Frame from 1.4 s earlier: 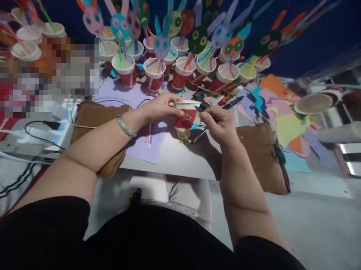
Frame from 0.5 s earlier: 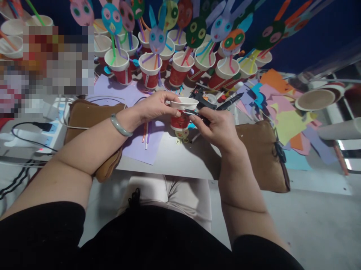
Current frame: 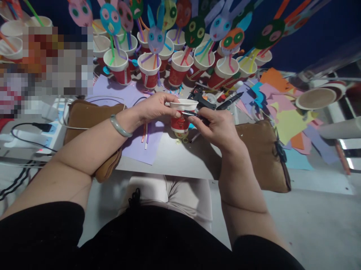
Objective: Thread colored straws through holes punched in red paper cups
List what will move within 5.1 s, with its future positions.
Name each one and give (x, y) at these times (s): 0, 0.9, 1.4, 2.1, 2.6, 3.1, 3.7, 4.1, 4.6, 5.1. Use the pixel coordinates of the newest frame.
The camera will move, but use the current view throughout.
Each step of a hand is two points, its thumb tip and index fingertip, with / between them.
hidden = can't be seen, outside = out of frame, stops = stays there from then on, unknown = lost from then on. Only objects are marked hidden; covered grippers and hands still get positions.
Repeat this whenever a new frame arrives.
red paper cup: (182, 117) (183, 113) (186, 104) (186, 107) (186, 107) (186, 106) (186, 106) (186, 106) (180, 110) (178, 115)
small dark thread snips: (193, 114) (194, 111) (194, 109) (194, 110) (194, 110) (193, 110) (192, 110) (193, 110) (198, 108) (200, 110)
left hand: (182, 117)/(178, 111) (183, 114)/(182, 107) (184, 101)/(186, 101) (187, 103)/(180, 104) (185, 103)/(180, 101) (185, 104)/(180, 106) (188, 102)/(180, 106) (187, 101)/(185, 100) (182, 103)/(179, 104) (185, 108)/(180, 106)
right hand: (189, 117)/(197, 124) (191, 111)/(198, 123) (189, 109)/(196, 121) (188, 110)/(196, 121) (188, 109)/(193, 121) (187, 109)/(192, 121) (188, 109)/(192, 120) (189, 109)/(193, 121) (189, 106)/(201, 122) (191, 107)/(196, 126)

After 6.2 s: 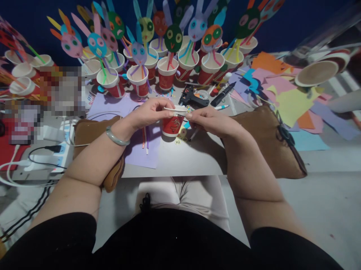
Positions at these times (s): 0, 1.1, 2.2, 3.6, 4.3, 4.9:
red paper cup: (173, 121) (175, 119) (180, 113) (179, 102) (178, 103) (177, 94)
small dark thread snips: (192, 113) (191, 110) (194, 110) (204, 104) (189, 107) (188, 109)
left hand: (180, 116)/(171, 116) (180, 109)/(175, 112) (183, 107)/(175, 108) (175, 98)/(172, 99) (177, 101)/(171, 102) (179, 103)/(165, 108)
right hand: (182, 113)/(195, 128) (181, 112)/(194, 124) (184, 111)/(186, 112) (189, 104)/(197, 104) (181, 111)/(188, 111) (181, 111)/(187, 110)

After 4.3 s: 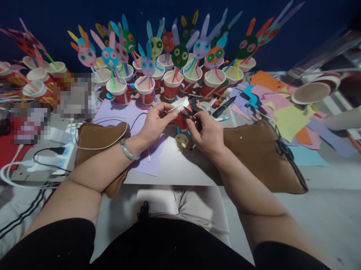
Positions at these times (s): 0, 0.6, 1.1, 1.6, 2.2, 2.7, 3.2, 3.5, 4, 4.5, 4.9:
red paper cup: (182, 113) (182, 106) (183, 107) (185, 108) (186, 108) (185, 107) (186, 109) (187, 109) (186, 110) (185, 111) (182, 116)
left hand: (181, 111)/(175, 112) (184, 114)/(170, 117) (185, 114)/(170, 119) (187, 115)/(171, 120) (186, 114)/(172, 119) (186, 114)/(174, 119) (187, 115)/(174, 120) (187, 116)/(174, 120) (186, 116)/(173, 120) (186, 116)/(172, 119) (183, 117)/(167, 119)

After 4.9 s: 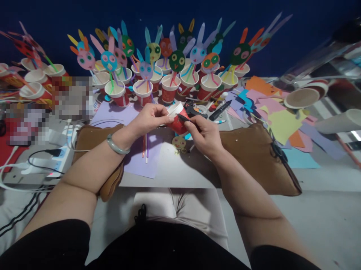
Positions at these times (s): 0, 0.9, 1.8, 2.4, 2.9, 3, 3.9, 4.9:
red paper cup: (179, 119) (174, 121) (176, 132) (177, 120) (181, 115) (181, 114) (182, 116) (188, 116)
small dark thread snips: (187, 120) (196, 120) (186, 125) (190, 121) (190, 121) (190, 121) (190, 121) (207, 111)
left hand: (180, 120)/(165, 121) (178, 118)/(167, 120) (176, 126)/(166, 129) (179, 117)/(173, 118) (184, 117)/(176, 120) (183, 116)/(176, 121) (183, 116)/(176, 121) (178, 116)/(175, 116)
right hand: (184, 121)/(186, 129) (185, 120)/(193, 127) (184, 127)/(187, 131) (185, 122)/(191, 127) (185, 123)/(190, 127) (186, 122)/(191, 126) (186, 123)/(189, 126) (189, 120)/(190, 116)

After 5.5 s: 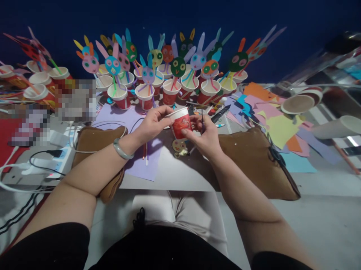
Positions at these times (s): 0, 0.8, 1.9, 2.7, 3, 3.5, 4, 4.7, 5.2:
red paper cup: (181, 123) (195, 118) (181, 123) (180, 124) (179, 125) (181, 126) (177, 124) (186, 119) (189, 120)
small dark thread snips: (202, 122) hidden (201, 126) (199, 126) (198, 125) (198, 124) (204, 121) (209, 122) (220, 117)
left hand: (179, 120)/(175, 119) (178, 118)/(175, 105) (181, 135)/(181, 114) (182, 133)/(178, 116) (182, 133)/(179, 116) (178, 124)/(174, 123) (179, 114)/(173, 117) (177, 117)/(173, 120) (177, 124)/(178, 125)
right hand: (178, 130)/(189, 122) (203, 114)/(191, 118) (175, 136)/(191, 127) (173, 135)/(195, 131) (174, 134)/(195, 130) (175, 135)/(192, 129) (193, 118)/(192, 125) (183, 129)/(198, 120) (194, 123)/(208, 119)

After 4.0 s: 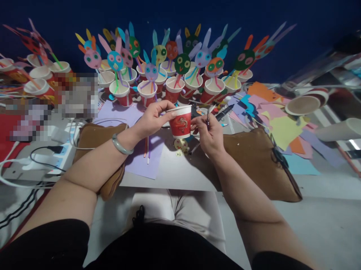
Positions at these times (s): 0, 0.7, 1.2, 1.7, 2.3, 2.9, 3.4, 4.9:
red paper cup: (180, 122) (189, 118) (192, 119) (183, 98) (181, 96) (182, 98) (181, 99) (185, 105)
small dark thread snips: (208, 120) (213, 121) (225, 116) (206, 125) (190, 133) (193, 134) (191, 133) (189, 134)
left hand: (183, 112)/(176, 115) (180, 115)/(176, 119) (179, 123)/(181, 124) (177, 114)/(178, 113) (180, 118)/(179, 113) (182, 118)/(180, 114) (180, 116)/(179, 117) (182, 114)/(174, 118)
right hand: (197, 117)/(195, 123) (186, 128)/(202, 119) (198, 122)/(212, 118) (210, 111)/(203, 128) (189, 122)/(182, 136) (189, 119)/(186, 134) (188, 120)/(185, 134) (185, 123)/(183, 138)

